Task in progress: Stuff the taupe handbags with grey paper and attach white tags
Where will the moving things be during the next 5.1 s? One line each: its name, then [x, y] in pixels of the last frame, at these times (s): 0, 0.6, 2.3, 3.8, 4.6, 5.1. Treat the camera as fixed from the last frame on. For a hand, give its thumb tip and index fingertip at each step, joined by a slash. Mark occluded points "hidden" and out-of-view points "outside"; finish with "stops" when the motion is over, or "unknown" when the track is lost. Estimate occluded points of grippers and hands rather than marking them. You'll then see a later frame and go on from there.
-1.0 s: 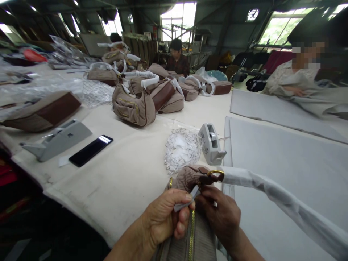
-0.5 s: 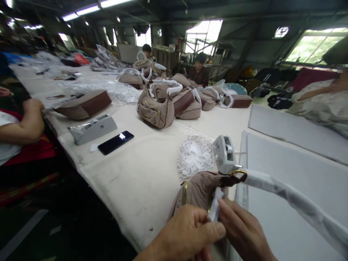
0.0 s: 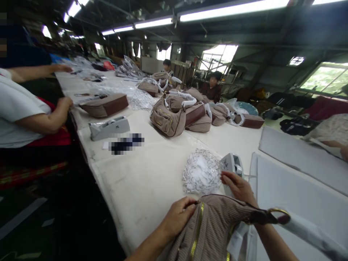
taupe corduroy handbag with wrapped strap: [215, 231] [217, 218] [224, 252] [211, 245] stops
small white paper piece: hidden hidden hidden [182, 207] [183, 204] [192, 205]
left hand: [198, 204]/[202, 204] [190, 202]/[190, 210] [195, 203]/[196, 204] [184, 207]/[184, 209] [184, 207]/[185, 206] [190, 207]/[193, 203]
right hand: [224, 177]/[220, 175] [200, 175]/[199, 177] unknown

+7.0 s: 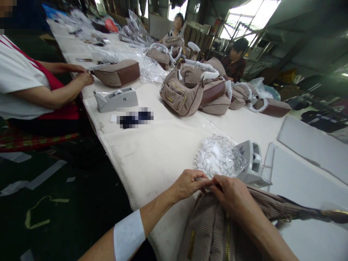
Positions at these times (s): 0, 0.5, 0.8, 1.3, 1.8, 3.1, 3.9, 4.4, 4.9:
taupe corduroy handbag with wrapped strap: [228, 228] [228, 227] [227, 227] [232, 230] [230, 230] [240, 209] [240, 210] [239, 213] [251, 246]
small white paper piece: [206, 181] [208, 179] [208, 180] [208, 179] [214, 184] [206, 186] [207, 188] [205, 189] [228, 202]
left hand: [212, 183]/[212, 186] [213, 181]/[212, 183] [212, 182]/[210, 183] [212, 184]/[210, 180] [208, 183]/[212, 185] [211, 187]/[207, 192] [215, 189]/[208, 195] [211, 189]/[206, 196] [225, 203]/[228, 205]
right hand: [213, 185]/[213, 191] [214, 184]/[219, 191] [215, 182]/[217, 191] [219, 182]/[216, 186] [222, 178]/[219, 187] [292, 210]/[282, 216] [279, 178]/[276, 183] unknown

